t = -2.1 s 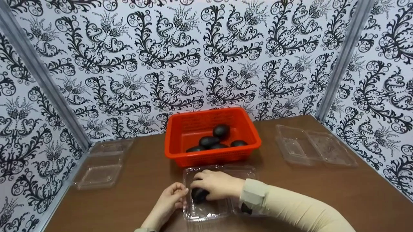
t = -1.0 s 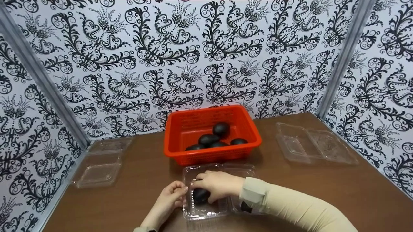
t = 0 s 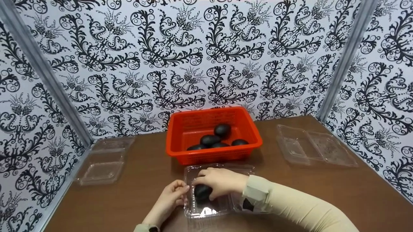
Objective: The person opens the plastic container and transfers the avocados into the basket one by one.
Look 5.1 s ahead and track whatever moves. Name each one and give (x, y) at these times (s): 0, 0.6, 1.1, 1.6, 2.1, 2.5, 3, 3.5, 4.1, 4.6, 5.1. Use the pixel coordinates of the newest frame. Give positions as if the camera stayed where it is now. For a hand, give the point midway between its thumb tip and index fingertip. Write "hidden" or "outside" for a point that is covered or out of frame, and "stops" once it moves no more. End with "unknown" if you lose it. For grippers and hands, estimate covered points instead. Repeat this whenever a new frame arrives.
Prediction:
dark avocado: (203, 191) (205, 186) (205, 182) (207, 179) (207, 176) (208, 174) (208, 169) (207, 163) (206, 158) (205, 155) (201, 146)
right hand: (203, 194) (204, 190) (204, 185) (205, 183) (204, 181) (205, 177) (205, 171) (206, 166) (205, 160) (203, 157) (200, 149)

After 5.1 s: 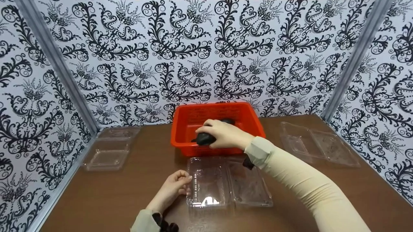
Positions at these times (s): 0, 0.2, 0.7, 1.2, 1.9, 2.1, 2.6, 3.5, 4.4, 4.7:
dark avocado: (206, 138) (204, 134) (200, 129) (199, 126) (200, 127) (199, 128) (196, 131) (192, 133) stops
right hand: (204, 141) (203, 137) (198, 132) (198, 129) (199, 129) (198, 130) (196, 133) (192, 134) stops

